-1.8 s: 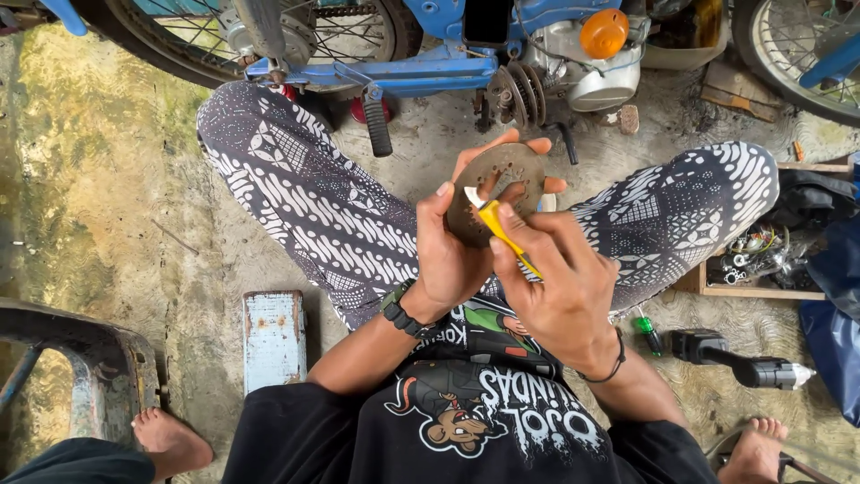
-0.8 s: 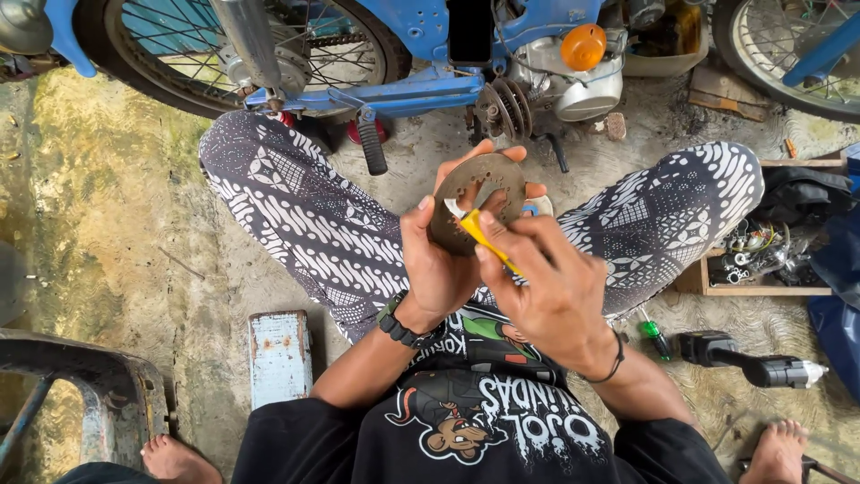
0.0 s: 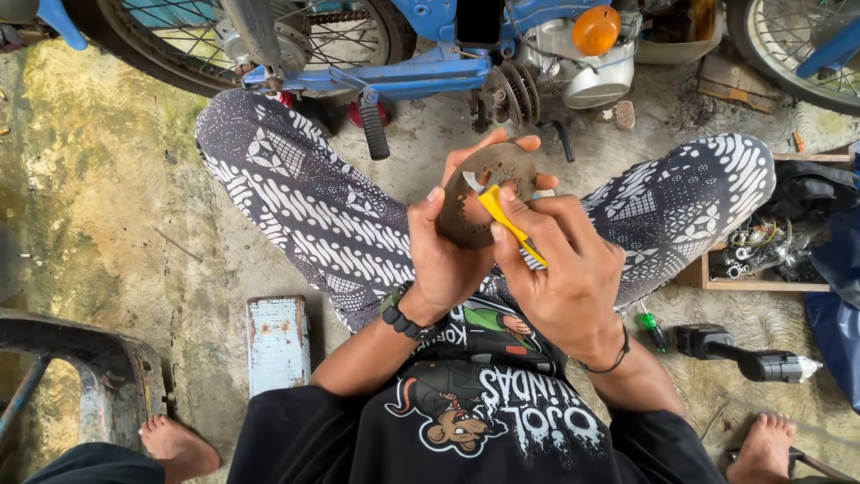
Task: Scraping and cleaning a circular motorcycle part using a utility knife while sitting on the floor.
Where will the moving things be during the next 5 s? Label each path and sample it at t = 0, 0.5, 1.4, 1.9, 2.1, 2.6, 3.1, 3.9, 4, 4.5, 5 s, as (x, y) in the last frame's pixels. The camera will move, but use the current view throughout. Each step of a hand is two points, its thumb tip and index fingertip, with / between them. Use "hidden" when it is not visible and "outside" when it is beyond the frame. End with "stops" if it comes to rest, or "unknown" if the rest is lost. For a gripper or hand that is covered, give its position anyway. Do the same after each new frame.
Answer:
round toothed clutch plate: (488, 194) (488, 195) (486, 193) (485, 193) (483, 193) (482, 196) (460, 196) (448, 199) stops
yellow utility knife: (507, 222) (506, 222) (498, 222) (504, 217) (501, 220) (503, 217) (488, 215) (469, 228) (478, 216) stops
left hand: (441, 189)/(499, 139) (441, 191)/(501, 142) (438, 188)/(500, 141) (438, 190)/(498, 140) (438, 191)/(496, 141) (434, 195)/(492, 144) (414, 202)/(466, 147) (391, 198)/(443, 150) stops
right hand: (493, 233)/(498, 205) (495, 231)/(498, 202) (485, 237)/(490, 207) (492, 227)/(497, 199) (493, 229)/(497, 200) (489, 230)/(495, 198) (481, 221)/(483, 195) (464, 231)/(468, 202) (470, 225)/(473, 197) stops

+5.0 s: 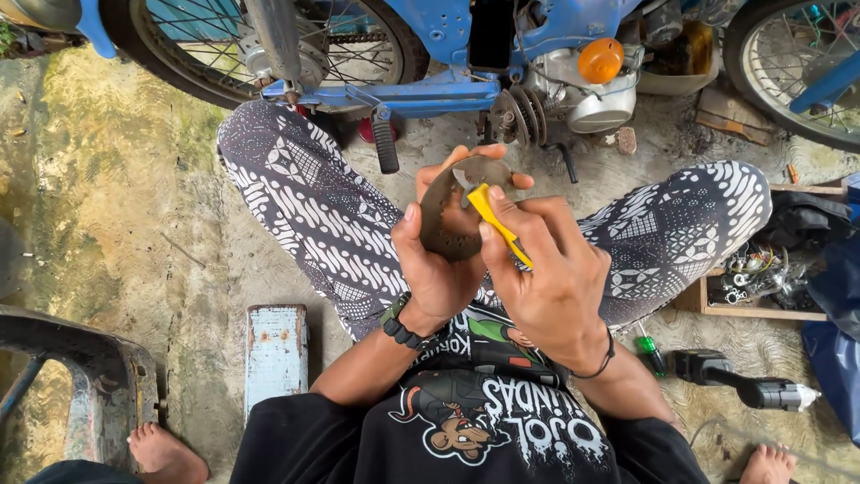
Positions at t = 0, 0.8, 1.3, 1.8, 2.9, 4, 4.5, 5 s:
round toothed clutch plate: (466, 207) (461, 208) (462, 206) (467, 205) (474, 203) (475, 196) (475, 202) (484, 204)
yellow utility knife: (494, 222) (472, 235) (470, 237) (481, 231) (491, 226) (508, 218) (504, 230) (512, 226)
left hand: (413, 210)/(464, 165) (410, 211)/(458, 165) (410, 211)/(458, 167) (416, 207)/(463, 164) (422, 204)/(473, 160) (425, 196)/(473, 152) (424, 203)/(471, 159) (429, 207)/(486, 146)
right hand: (481, 234)/(487, 204) (469, 241)/(475, 210) (471, 240)/(474, 212) (475, 240)/(480, 214) (487, 230)/(495, 201) (502, 221)/(506, 194) (501, 230)/(511, 204) (506, 230)/(510, 206)

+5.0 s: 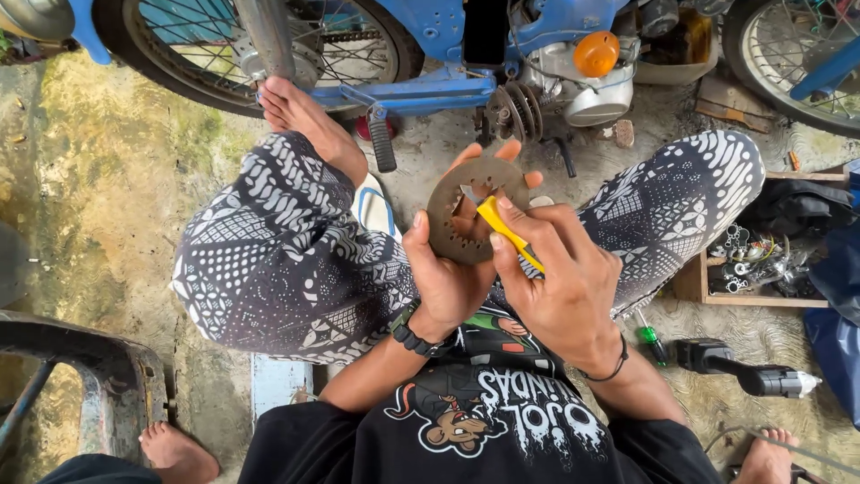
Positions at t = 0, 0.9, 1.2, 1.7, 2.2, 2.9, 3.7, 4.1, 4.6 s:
round toothed clutch plate: (477, 210) (480, 210) (479, 214) (517, 214) (505, 211) (504, 211) (498, 220) stops
yellow utility knife: (505, 230) (519, 213) (508, 225) (579, 217) (556, 202) (546, 202) (529, 221) (540, 208) (527, 219)
left hand: (423, 215)/(478, 151) (432, 210)/(486, 156) (426, 203)/(489, 166) (470, 195)/(535, 161) (461, 192)/(524, 161) (464, 199)/(519, 166) (457, 210)/(512, 181) stops
right hand: (499, 235)/(503, 210) (514, 217)/(516, 192) (502, 229)/(507, 208) (587, 220)/(576, 191) (541, 194)/(550, 175) (512, 201)/(545, 203) (501, 208)/(542, 219) (503, 203)/(540, 212) (496, 206)/(534, 217)

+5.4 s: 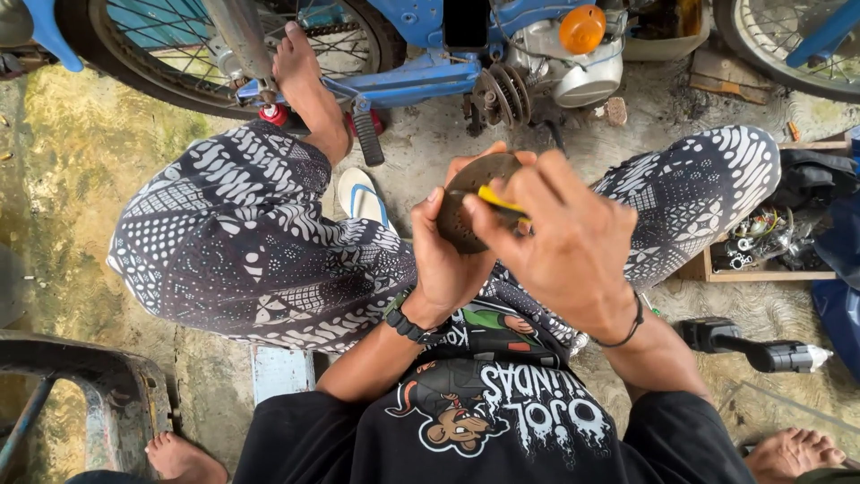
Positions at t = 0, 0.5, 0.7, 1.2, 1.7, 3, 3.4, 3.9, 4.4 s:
yellow utility knife: (503, 204) (508, 198) (502, 204) (510, 196) (515, 193) (527, 190) (523, 189) (519, 190) (529, 185)
right hand: (473, 196)/(510, 196) (468, 199)/(511, 199) (472, 195)/(511, 196) (470, 199)/(514, 200) (474, 194)/(518, 197) (490, 179)/(529, 191) (480, 190)/(524, 197) (476, 190)/(522, 201) (487, 182)/(528, 197)

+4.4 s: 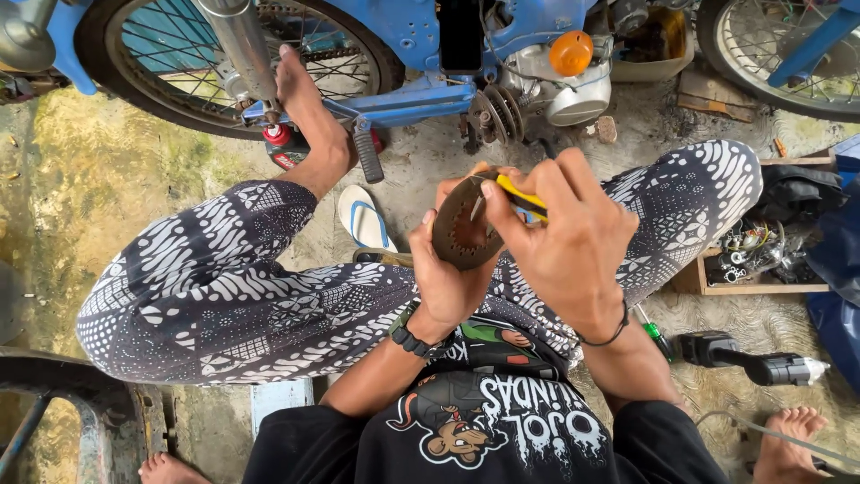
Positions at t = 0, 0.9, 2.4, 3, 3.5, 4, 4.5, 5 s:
round toothed clutch plate: (472, 219) (475, 218) (473, 212) (479, 194) (495, 180) (463, 202) (450, 220) (444, 208)
yellow utility knife: (520, 196) (504, 210) (537, 196) (550, 219) (579, 188) (511, 267) (606, 243) (590, 205)
left hand: (431, 212)/(478, 185) (435, 206)/(486, 185) (429, 190)/(496, 162) (449, 171)/(466, 157) (444, 185)/(469, 153) (389, 167)/(479, 146) (396, 204)/(481, 152) (392, 192)/(476, 142)
right hand: (480, 193)/(519, 208) (468, 208)/(514, 217) (502, 194)/(529, 189) (529, 222)/(530, 204) (541, 170)/(538, 176) (481, 245)/(482, 234) (583, 210)/(590, 229) (582, 211)/(579, 170)

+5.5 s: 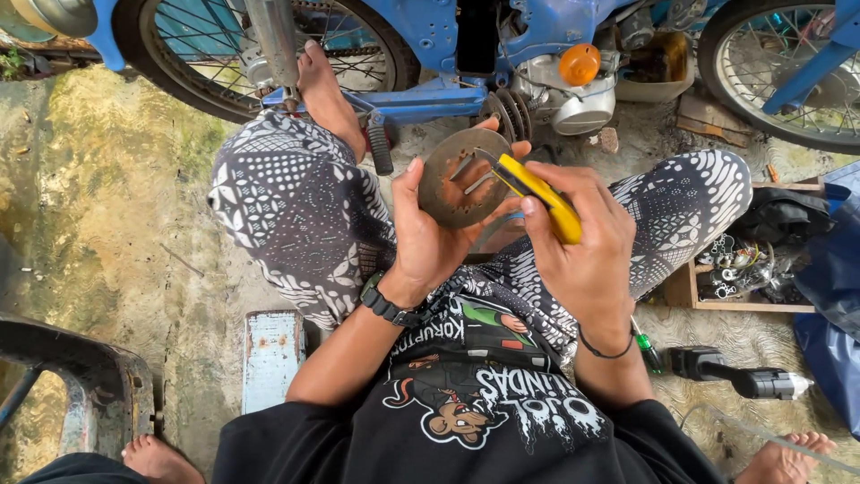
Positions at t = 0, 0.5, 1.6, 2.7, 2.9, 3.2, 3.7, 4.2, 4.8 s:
round toothed clutch plate: (465, 177) (481, 173) (490, 175) (486, 179) stops
yellow utility knife: (535, 195) (538, 191) (546, 189) (520, 207) (536, 196) (526, 201) (518, 203) (525, 199) (526, 204)
left hand: (423, 156)/(494, 125) (437, 153)/(510, 122) (449, 160)/(520, 125) (448, 164)/(518, 132) (446, 166)/(518, 133) (448, 167)/(517, 134) stops
right hand: (530, 195)/(538, 173) (527, 188)/(538, 174) (531, 195)/(550, 171) (516, 205)/(535, 191) (525, 196)/(542, 182) (521, 197)/(538, 188) (512, 202)/(529, 189) (520, 199)/(535, 185) (524, 201)/(540, 189)

